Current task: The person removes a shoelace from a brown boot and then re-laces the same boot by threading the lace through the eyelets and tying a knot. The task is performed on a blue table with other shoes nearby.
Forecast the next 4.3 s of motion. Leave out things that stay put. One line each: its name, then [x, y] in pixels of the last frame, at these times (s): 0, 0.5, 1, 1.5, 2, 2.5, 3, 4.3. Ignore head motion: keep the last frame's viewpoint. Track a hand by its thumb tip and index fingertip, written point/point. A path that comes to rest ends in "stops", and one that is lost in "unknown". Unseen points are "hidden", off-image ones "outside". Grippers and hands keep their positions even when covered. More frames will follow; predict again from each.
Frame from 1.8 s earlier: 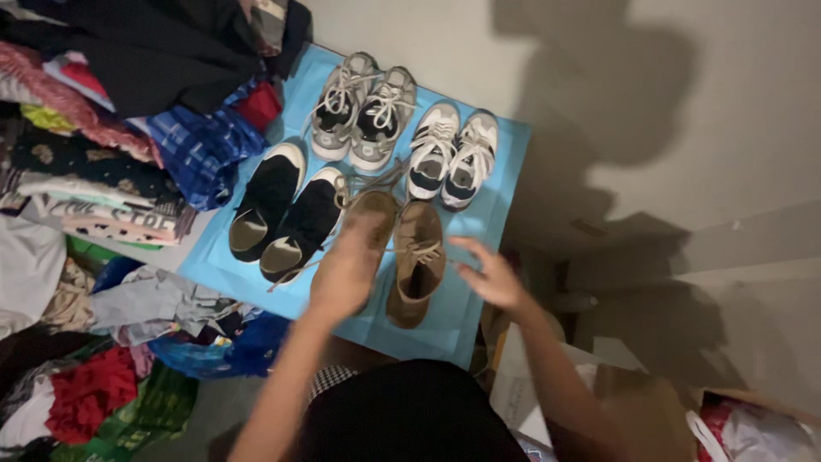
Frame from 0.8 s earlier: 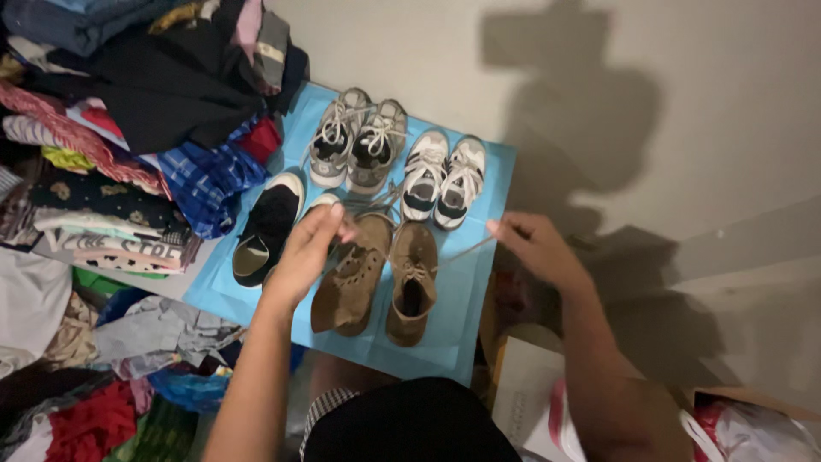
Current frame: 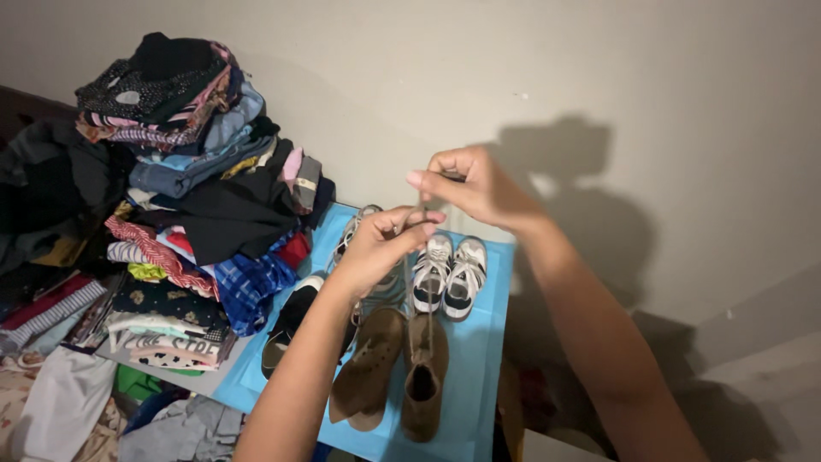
brown shoelace: [425, 276] [422, 250] [422, 252] [418, 253] [425, 263] [400, 347] [420, 349] [425, 334]
left hand: [428, 226]/[439, 225] [423, 201]/[439, 205] [420, 198]/[422, 201] [408, 212]/[417, 205] [379, 255]/[388, 242] [306, 361]/[298, 340] [398, 357]/[397, 352] [426, 336]/[424, 328]
right hand: [417, 180]/[426, 201] [432, 190]/[425, 186] [467, 184]/[456, 211] [460, 210]/[448, 189] [467, 245]/[462, 238] [514, 332]/[514, 322] [445, 358]/[442, 352] [427, 344]/[425, 340]

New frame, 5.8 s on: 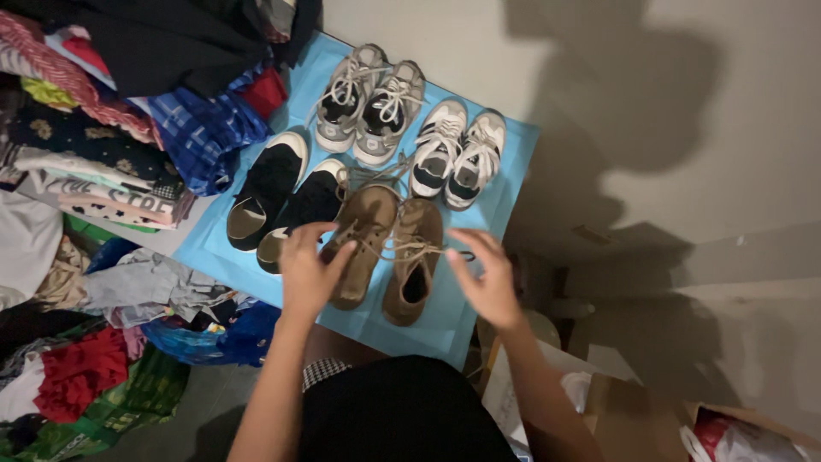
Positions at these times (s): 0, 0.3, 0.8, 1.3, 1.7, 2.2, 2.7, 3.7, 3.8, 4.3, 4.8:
brown boot: [358, 244] [353, 250] [354, 247] [351, 247] [347, 237] [363, 245] [365, 248] [352, 251] [352, 251] [360, 255] [365, 259]
brown shoelace: [413, 249] [412, 212] stops
brown shoelace: [373, 176] [373, 176] [373, 176] [375, 182] [364, 182] [385, 186] [387, 185] [374, 194] [377, 194] [372, 196] [368, 189]
left hand: [350, 245]/[331, 228] [335, 280]/[310, 259] [390, 283]/[385, 275] [370, 291]/[367, 288] [350, 274]/[342, 274] [372, 236]/[375, 227] [382, 242]/[380, 232] [362, 162]/[361, 157] [361, 173]/[360, 168] [360, 237]/[360, 232] [355, 239]/[353, 237]
right hand: [447, 252]/[446, 234] [404, 277]/[410, 268] [441, 239]/[445, 233] [357, 201]/[351, 200] [380, 200]/[373, 178] [393, 236]/[394, 231] [394, 238]/[395, 233] [380, 171]/[377, 150] [374, 172]/[369, 159] [365, 228]/[364, 223] [364, 225]/[362, 218]

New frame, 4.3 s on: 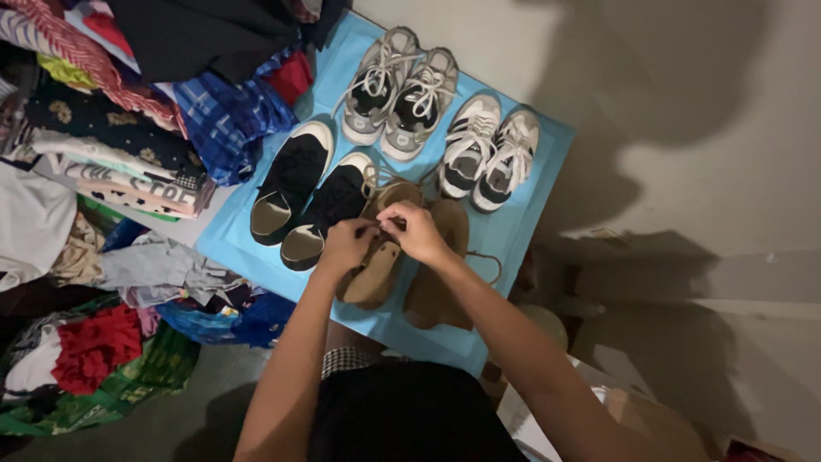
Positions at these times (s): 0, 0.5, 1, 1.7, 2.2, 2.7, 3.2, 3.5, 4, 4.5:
brown shoelace: [391, 190] [388, 183] [384, 185] [365, 207] [346, 208] [334, 196] [359, 212] [358, 213] [355, 210] [376, 219]
left hand: [376, 231]/[375, 225] [371, 232]/[368, 230] [370, 233]/[371, 230] [325, 201]/[336, 213] [345, 224]/[354, 200] [179, 130]/[198, 125] [303, 177]/[310, 182] [302, 157]/[312, 160] [313, 149]/[324, 153] [309, 183]/[286, 164]
right hand: [383, 223]/[381, 217] [382, 219]/[380, 212] [384, 229]/[391, 222] [387, 254]/[415, 253] [387, 251]/[412, 255] [392, 258]/[413, 260] [409, 205]/[426, 203] [407, 214]/[419, 196] [411, 192]/[413, 176] [430, 212]/[456, 221]

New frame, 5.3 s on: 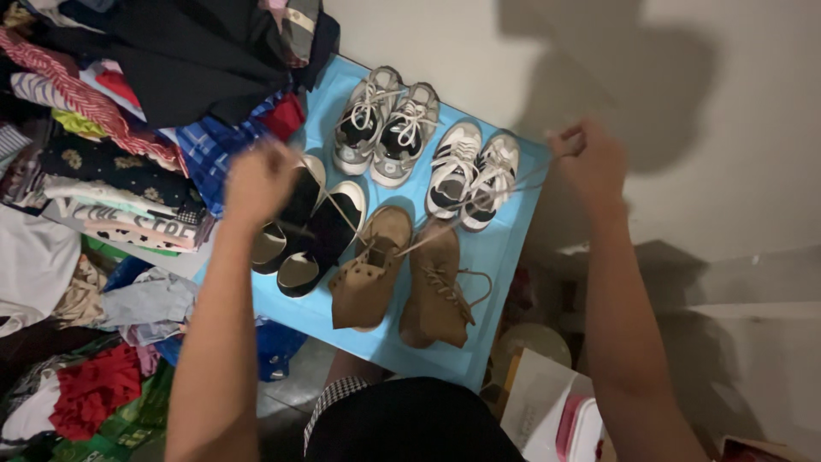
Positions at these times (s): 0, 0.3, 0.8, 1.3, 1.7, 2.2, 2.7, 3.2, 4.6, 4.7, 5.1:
brown shoelace: [404, 250] [403, 247] [380, 253] [365, 163] [330, 64] outside outside outside outside [407, 54] [363, 126]
left hand: [298, 154]/[286, 160] [282, 149]/[270, 133] [305, 193]/[293, 188] [376, 19]/outside outside outside unknown
right hand: [548, 139]/[565, 137] [583, 97]/[596, 96] [466, 166]/[455, 134] [449, 72]/[436, 43] [513, 46]/[497, 14] unknown

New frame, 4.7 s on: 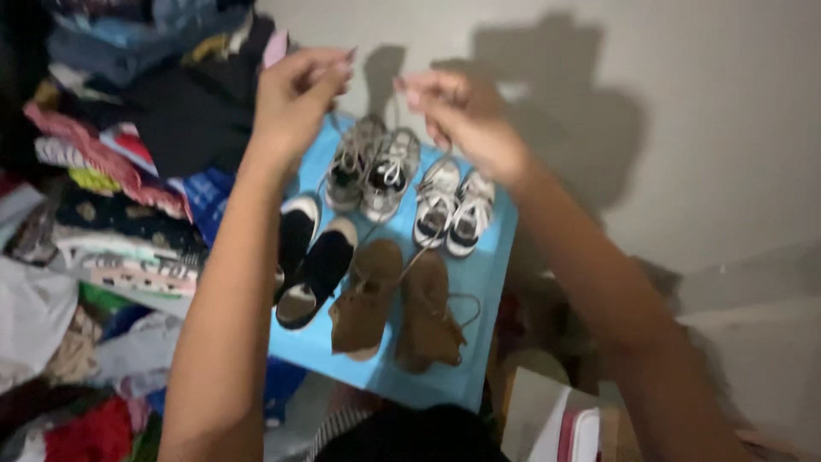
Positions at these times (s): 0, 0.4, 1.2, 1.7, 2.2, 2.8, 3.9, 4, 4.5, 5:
brown boot: [366, 300] [366, 300] [384, 340] [386, 341] [387, 338] [385, 347] [387, 348] [386, 349] [384, 349] [391, 357]
brown shoelace: [417, 193] [378, 245] [397, 278] [401, 282] [378, 323] [355, 325] [351, 325] [346, 324] [340, 329] [355, 323]
left hand: [342, 74]/[346, 65] [313, 218]/[309, 217] [376, 338]/[375, 336] [376, 335]/[380, 338] [331, 311]/[328, 311] [370, 348]/[380, 331] [341, 324]/[340, 324] [318, 318]/[317, 319] [290, 323]/[289, 322] [348, 319]/[344, 312]
right hand: [415, 104]/[406, 97] [391, 273]/[390, 268] [391, 333]/[394, 328] [389, 334]/[392, 329] [405, 354]/[403, 345] [406, 358]/[404, 347] [407, 356]/[405, 346] [406, 356]/[405, 346] [405, 353]/[403, 345] [409, 311]/[406, 304]

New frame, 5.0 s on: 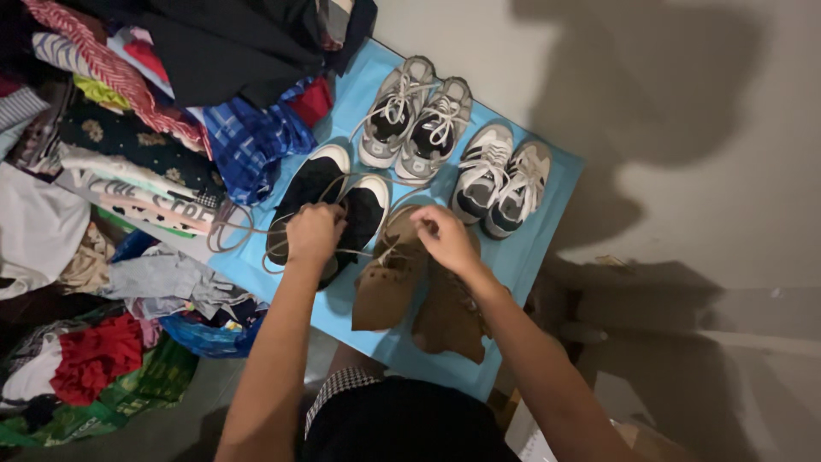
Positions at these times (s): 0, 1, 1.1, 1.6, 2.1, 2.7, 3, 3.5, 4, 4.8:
brown shoelace: [353, 231] [362, 223] [363, 220] [360, 229] [359, 235] [364, 240] [364, 240] [364, 241] [407, 265] [408, 255]
left hand: [345, 224]/[340, 214] [407, 247]/[411, 220] [408, 240]/[411, 220] [394, 247]/[397, 240] [406, 270]/[408, 267] [410, 274]/[412, 274] [409, 275]/[410, 275] [413, 275]/[414, 268] [409, 286]/[397, 269] [356, 255]/[365, 240]
right hand: [419, 227]/[416, 218] [415, 233]/[412, 227] [415, 231]/[411, 227] [413, 282]/[401, 262] [426, 282]/[429, 275] [428, 290]/[429, 283] [430, 286]/[436, 277] [428, 281]/[430, 276] [458, 284]/[463, 267] [436, 277]/[436, 259]

